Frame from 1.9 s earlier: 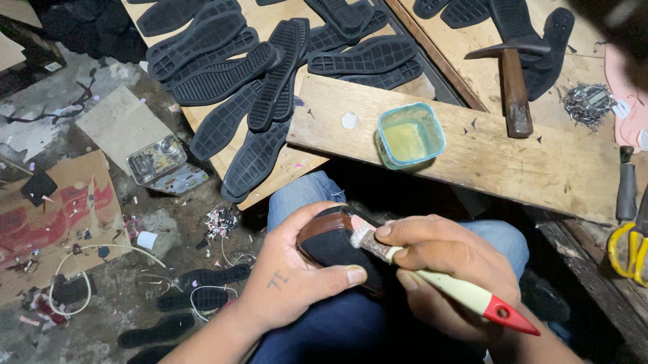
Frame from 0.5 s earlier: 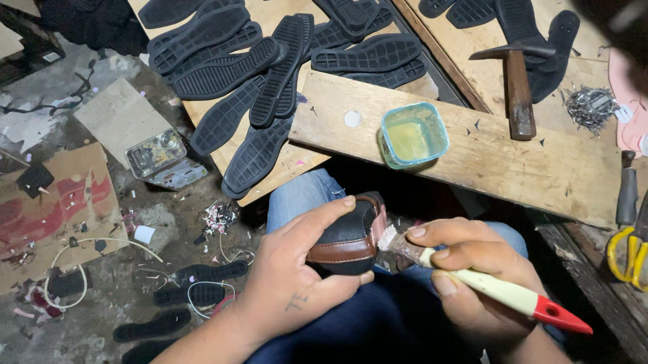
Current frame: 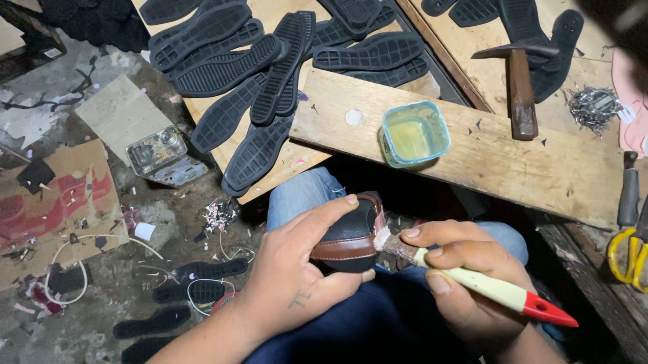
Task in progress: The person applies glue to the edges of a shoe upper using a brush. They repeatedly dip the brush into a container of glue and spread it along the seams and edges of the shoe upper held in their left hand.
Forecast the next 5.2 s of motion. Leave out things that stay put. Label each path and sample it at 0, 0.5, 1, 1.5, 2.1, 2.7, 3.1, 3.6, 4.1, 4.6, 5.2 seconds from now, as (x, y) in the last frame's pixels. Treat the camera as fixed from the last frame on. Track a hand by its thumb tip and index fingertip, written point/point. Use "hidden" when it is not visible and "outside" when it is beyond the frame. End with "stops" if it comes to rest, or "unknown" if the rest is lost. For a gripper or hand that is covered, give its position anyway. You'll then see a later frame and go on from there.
cream glue brush with red tip: (470, 278) (467, 284) (447, 287) (432, 287) (431, 281) (527, 194) (467, 204) (475, 220) (462, 235) (438, 237) (426, 239)
black shoe with brown trim on wooden last: (346, 236) (346, 240) (344, 241) (342, 237) (339, 233) (319, 202) (303, 196) (330, 211) (328, 211) (322, 221) (323, 221)
left hand: (368, 273)/(354, 201) (369, 276)/(354, 205) (372, 277)/(362, 213) (368, 272)/(356, 207) (363, 266)/(352, 201) (269, 170)/(309, 161) (265, 171)/(312, 156) (312, 231)/(325, 164) (315, 225)/(319, 165) (308, 214)/(315, 167) (312, 214)/(313, 167)
right hand: (434, 277)/(438, 255) (428, 277)/(435, 261) (411, 276)/(419, 257) (398, 267)/(417, 253) (400, 271)/(407, 252) (506, 197)/(498, 181) (436, 209)/(434, 185) (448, 221)/(450, 195) (431, 229)/(436, 204) (402, 228)/(412, 206) (393, 215)/(408, 198)

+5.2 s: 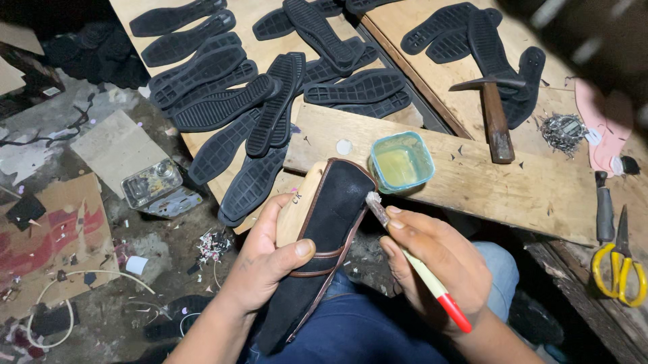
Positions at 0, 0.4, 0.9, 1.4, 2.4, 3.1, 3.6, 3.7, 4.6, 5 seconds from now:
cream glue brush with red tip: (417, 262) (410, 265) (418, 263) (399, 267) (395, 276) (413, 240) (382, 300) (406, 258) (422, 257) (411, 261)
black shoe with brown trim on wooden last: (318, 248) (317, 248) (316, 253) (317, 252) (315, 251) (319, 249) (325, 193) (329, 196) (342, 217) (339, 221)
left hand: (307, 241)/(307, 196) (307, 241)/(305, 195) (303, 232)/(318, 198) (306, 231)/(315, 200) (306, 228)/(312, 199) (308, 216)/(332, 201) (301, 153)/(340, 158) (305, 157)/(341, 159) (326, 188)/(342, 173) (325, 196)/(336, 178)
right hand: (385, 240)/(397, 223) (379, 242)/(391, 227) (387, 242)/(397, 227) (370, 247)/(379, 233) (364, 264)/(367, 246) (383, 246)/(382, 230) (364, 293)/(359, 277) (374, 275)/(375, 250) (396, 253)/(405, 240) (384, 258)/(392, 246)

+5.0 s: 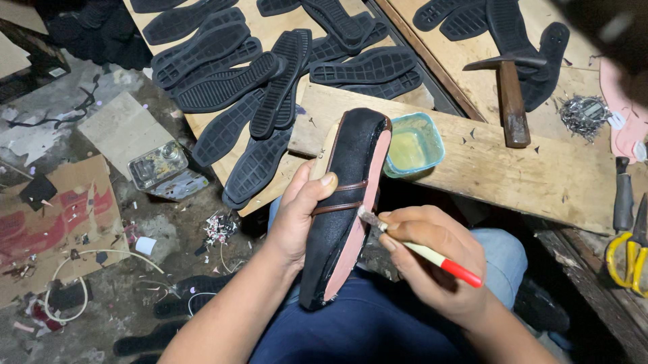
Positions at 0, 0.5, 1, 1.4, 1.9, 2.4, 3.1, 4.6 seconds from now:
cream glue brush with red tip: (417, 247) (420, 245) (424, 245) (431, 239) (461, 146) (451, 126) (453, 240) (400, 260)
black shoe with brown trim on wooden last: (344, 205) (345, 206) (343, 206) (343, 206) (323, 211) (315, 207) (345, 203) (335, 215)
left hand: (330, 179)/(341, 161) (332, 183)/(342, 160) (331, 181)/(340, 160) (331, 190)/(337, 160) (304, 181)/(327, 175) (279, 183)/(322, 179) (340, 219)/(327, 161) (325, 192)/(328, 170)
right hand: (389, 243)/(398, 231) (394, 234)/(403, 218) (394, 239)/(404, 224) (403, 231)/(410, 217) (440, 152)/(452, 139) (436, 134)/(446, 125) (417, 236)/(422, 214) (372, 260)/(374, 235)

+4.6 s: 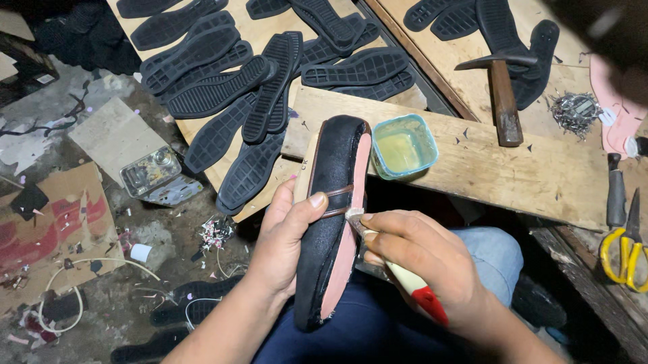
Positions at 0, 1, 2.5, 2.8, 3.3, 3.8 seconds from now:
cream glue brush with red tip: (395, 267) (498, 161) (460, 168) (460, 168) (462, 161) (456, 167)
black shoe with brown trim on wooden last: (330, 219) (307, 216) (378, 195) (368, 204) (361, 219) (352, 191)
left hand: (319, 197)/(322, 174) (273, 186)/(335, 189) (305, 219)/(371, 193) (339, 234)/(368, 177) (333, 247)/(364, 183) (328, 216)/(354, 170)
right hand: (368, 265)/(369, 240) (479, 165)/(491, 148) (428, 262)/(433, 215) (405, 286)/(415, 237) (450, 167)/(481, 153) (413, 249)/(414, 200)

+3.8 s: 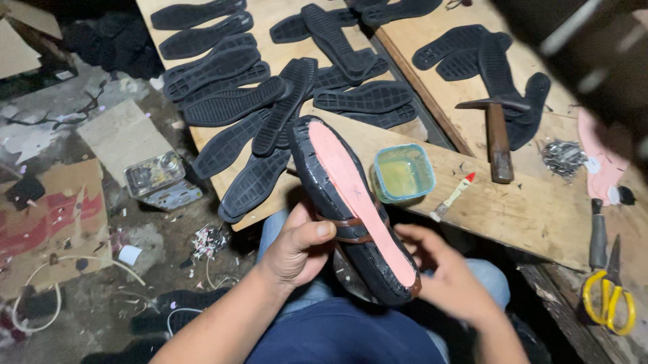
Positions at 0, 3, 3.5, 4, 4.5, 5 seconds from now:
cream glue brush with red tip: (453, 196) (453, 196) (453, 196) (453, 196) (448, 194) (438, 170)
right hand: (405, 272)/(409, 224) outside outside unknown

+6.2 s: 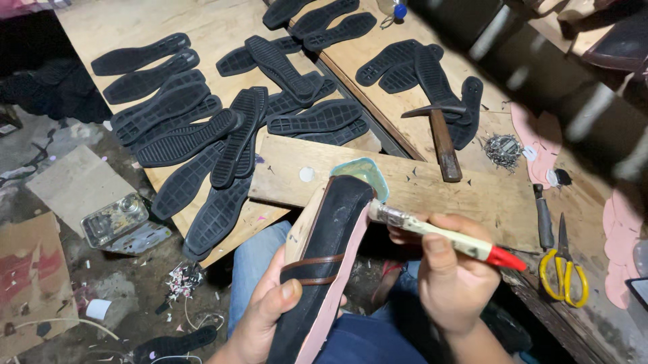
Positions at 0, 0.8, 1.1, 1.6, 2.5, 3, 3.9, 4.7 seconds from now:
cream glue brush with red tip: (446, 236) (435, 258) (429, 264) (414, 291) (431, 272) (422, 284) (421, 291) (418, 293)
left hand: (292, 281)/(319, 241) (300, 299)/(308, 234) (303, 303)/(308, 237) (302, 298)/(307, 239) (307, 302)/(306, 239) (306, 300)/(306, 239) (309, 301)/(303, 240) (305, 294)/(308, 236)
right hand: (432, 240)/(438, 219) (415, 259)/(423, 240) (409, 266)/(415, 247) (396, 294)/(397, 272) (411, 273)/(415, 253) (402, 286)/(401, 267) (402, 297)/(398, 277) (398, 296)/(396, 276)

